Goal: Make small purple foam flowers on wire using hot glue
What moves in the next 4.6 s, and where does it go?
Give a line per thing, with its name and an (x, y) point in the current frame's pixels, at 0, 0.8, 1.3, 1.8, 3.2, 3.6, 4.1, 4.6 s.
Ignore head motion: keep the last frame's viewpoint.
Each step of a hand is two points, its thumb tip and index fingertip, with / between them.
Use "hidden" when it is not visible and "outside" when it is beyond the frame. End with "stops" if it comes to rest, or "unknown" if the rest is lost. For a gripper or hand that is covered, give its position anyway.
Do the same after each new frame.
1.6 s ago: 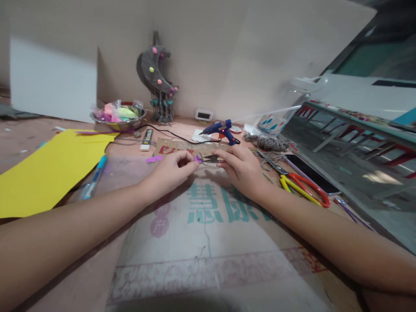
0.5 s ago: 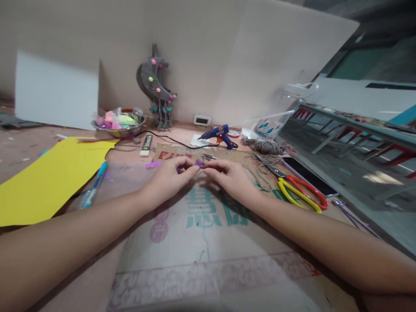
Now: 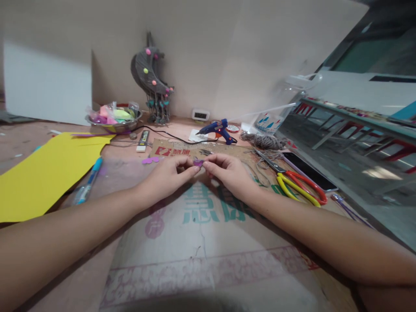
left hand: (199, 168)/(194, 174) (192, 164)/(197, 159) (198, 167)/(199, 167) (195, 164)/(195, 168) (197, 161)/(199, 167) (199, 168)/(200, 170) (197, 163)/(196, 167) (193, 157)/(198, 163)

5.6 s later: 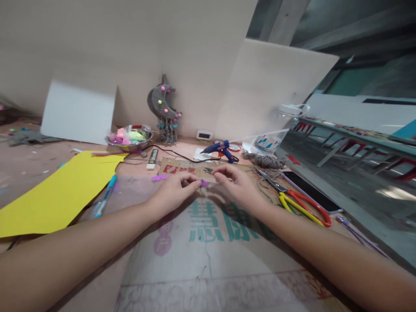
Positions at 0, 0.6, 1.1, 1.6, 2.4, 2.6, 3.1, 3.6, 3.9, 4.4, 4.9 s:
small metal thread snips: (210, 170) (216, 170) (211, 176) (210, 178) (208, 179) (208, 178) (212, 175) (209, 178) (209, 179) (214, 169) (205, 176)
right hand: (216, 173)/(214, 174) (222, 173)/(216, 173) (217, 176)/(212, 171) (215, 181)/(211, 175) (214, 181)/(210, 177) (214, 182)/(210, 177) (217, 178)/(212, 174) (215, 181)/(210, 176) (215, 182)/(211, 176) (219, 174)/(214, 167) (214, 176)/(209, 176)

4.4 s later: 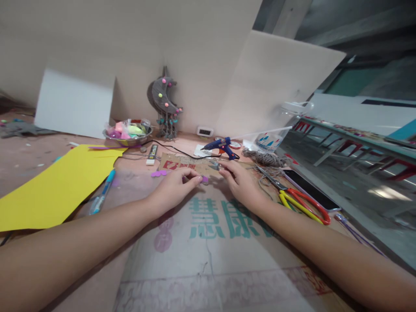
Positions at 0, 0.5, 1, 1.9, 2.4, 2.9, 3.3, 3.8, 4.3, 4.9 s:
purple foam flower on wire: (205, 179) (205, 178) (205, 179) (204, 178) (200, 172) (205, 177) (202, 175) (199, 170) (202, 173) (202, 173)
small metal thread snips: (216, 166) (206, 173) (203, 172) (206, 176) (207, 177) (207, 168) (203, 165) stops
left hand: (202, 178)/(202, 183) (201, 177)/(201, 182) (203, 179)/(203, 183) (201, 176)/(201, 180) (199, 170)/(198, 173) (204, 172)/(201, 179) (201, 170)/(201, 176) stops
right hand: (221, 171)/(215, 164) (216, 173)/(210, 173) (210, 180)/(207, 183) (206, 187)/(204, 186) (211, 183)/(210, 169) (220, 170)/(213, 167) (207, 185)/(204, 171) (207, 195)/(206, 199) (233, 152)/(236, 148) (223, 150)/(224, 147)

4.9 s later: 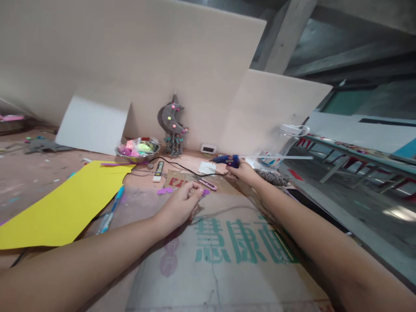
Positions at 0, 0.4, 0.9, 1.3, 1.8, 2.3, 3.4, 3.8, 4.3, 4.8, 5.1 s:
blue hot glue gun: (228, 161) (248, 171) (244, 208) (240, 207) (238, 208) (239, 208) (240, 208) (240, 207) (240, 206) (243, 203) (245, 200)
right hand: (226, 168)/(226, 166) (238, 180)/(235, 181) (232, 213)/(234, 213) (231, 213)/(236, 215) (228, 213)/(235, 214) (229, 213)/(237, 216) (229, 213)/(236, 215) stops

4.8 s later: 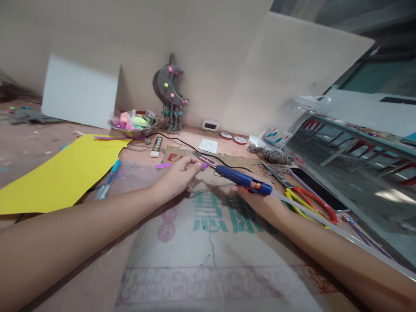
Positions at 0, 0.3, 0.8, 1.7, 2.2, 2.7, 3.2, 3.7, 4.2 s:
purple foam flower on wire: (204, 165) (205, 164) (206, 166) (208, 169) (204, 165) (204, 166) (207, 168) (210, 171) (207, 165)
blue hot glue gun: (246, 177) (249, 175) (237, 137) (228, 140) stops

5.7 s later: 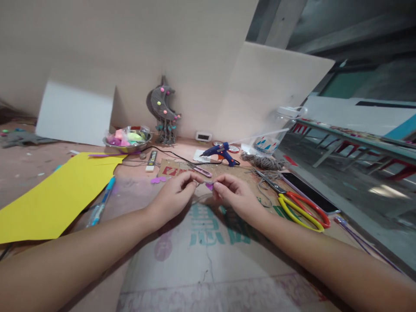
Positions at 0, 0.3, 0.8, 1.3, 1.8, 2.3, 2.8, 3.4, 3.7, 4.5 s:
left hand: (197, 183)/(204, 183) (200, 180)/(205, 189) (206, 193)/(208, 188) (210, 196)/(206, 188) (207, 187)/(205, 187) (202, 189)/(200, 191) (203, 190)/(200, 193) (203, 182)/(202, 186) (200, 178)/(199, 184) (204, 189)/(203, 198)
right hand: (213, 183)/(214, 189) (212, 184)/(213, 191) (211, 185)/(211, 190) (210, 181)/(209, 187) (210, 181)/(209, 183) (204, 187)/(204, 180) (205, 184)/(205, 185) (211, 179)/(212, 183) (205, 186)/(208, 190) (210, 182)/(211, 184)

